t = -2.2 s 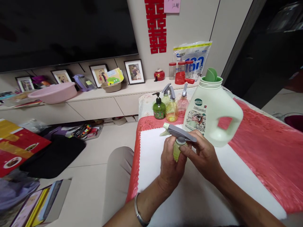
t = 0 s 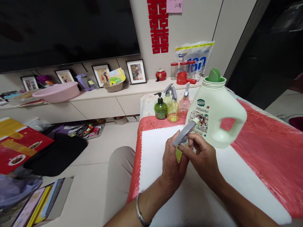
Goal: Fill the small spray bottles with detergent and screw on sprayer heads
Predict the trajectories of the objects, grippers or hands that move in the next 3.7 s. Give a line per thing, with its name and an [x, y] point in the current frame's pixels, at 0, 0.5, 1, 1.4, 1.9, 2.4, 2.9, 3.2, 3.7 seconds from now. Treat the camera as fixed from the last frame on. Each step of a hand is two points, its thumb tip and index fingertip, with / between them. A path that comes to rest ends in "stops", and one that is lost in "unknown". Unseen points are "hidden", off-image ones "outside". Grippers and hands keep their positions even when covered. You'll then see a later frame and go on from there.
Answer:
yellow spray bottle: [179, 153] [179, 154] [179, 154] [180, 154] [178, 149] [180, 153] [180, 155] [189, 143] [191, 142]
grey and green sprayer head: [186, 133] [186, 134] [186, 135] [186, 135] [171, 125] [174, 124] [174, 123] [204, 109] [207, 112]
left hand: [187, 150]/[181, 133] [186, 149]/[182, 134] [187, 151]/[182, 135] [186, 150]/[182, 136] [180, 142]/[172, 129] [179, 138]/[174, 129] [177, 136]/[175, 127] unknown
right hand: [181, 144]/[184, 142] [182, 143]/[188, 147] [181, 146]/[193, 152] [182, 145]/[191, 151] [180, 156]/[179, 134] [176, 162]/[178, 132] [176, 166]/[177, 134] [181, 158]/[195, 124] [190, 157]/[193, 128]

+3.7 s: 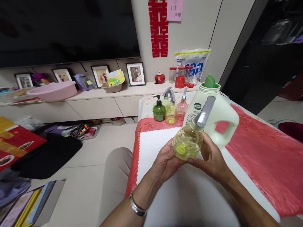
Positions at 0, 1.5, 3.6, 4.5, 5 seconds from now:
yellow spray bottle: [187, 143] [196, 169] [237, 104] stops
grey and green sprayer head: [203, 115] [242, 144] [244, 90] stops
pink spray bottle: [182, 109] [182, 109] [182, 109] [182, 109] [184, 103]
left hand: [179, 148]/[186, 133] [183, 147]/[211, 180] [194, 161]/[195, 156] [188, 94]/[191, 91] [192, 88]/[188, 86]
right hand: [186, 158]/[190, 130] [204, 184]/[201, 131] [235, 113]/[234, 113] [225, 134]/[219, 129] [225, 133]/[218, 131]

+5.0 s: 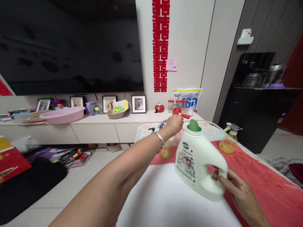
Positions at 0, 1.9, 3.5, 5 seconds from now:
pink spray bottle: [178, 137] [173, 217] [169, 218] [171, 221]
grey and pink sprayer head: hidden [177, 188] [174, 199] [175, 196]
left hand: [183, 124]/[181, 121] outside/[173, 193] [184, 220]/[177, 204] outside/[180, 197]
right hand: [219, 178]/[214, 173] [173, 205]/[174, 190] [170, 202]/[175, 168] [169, 206]/[170, 176]

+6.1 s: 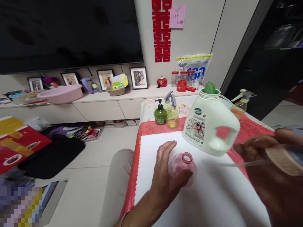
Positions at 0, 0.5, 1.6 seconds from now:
left hand: [190, 171]/[177, 144] [214, 203]/[225, 208] [167, 142]/[171, 137]

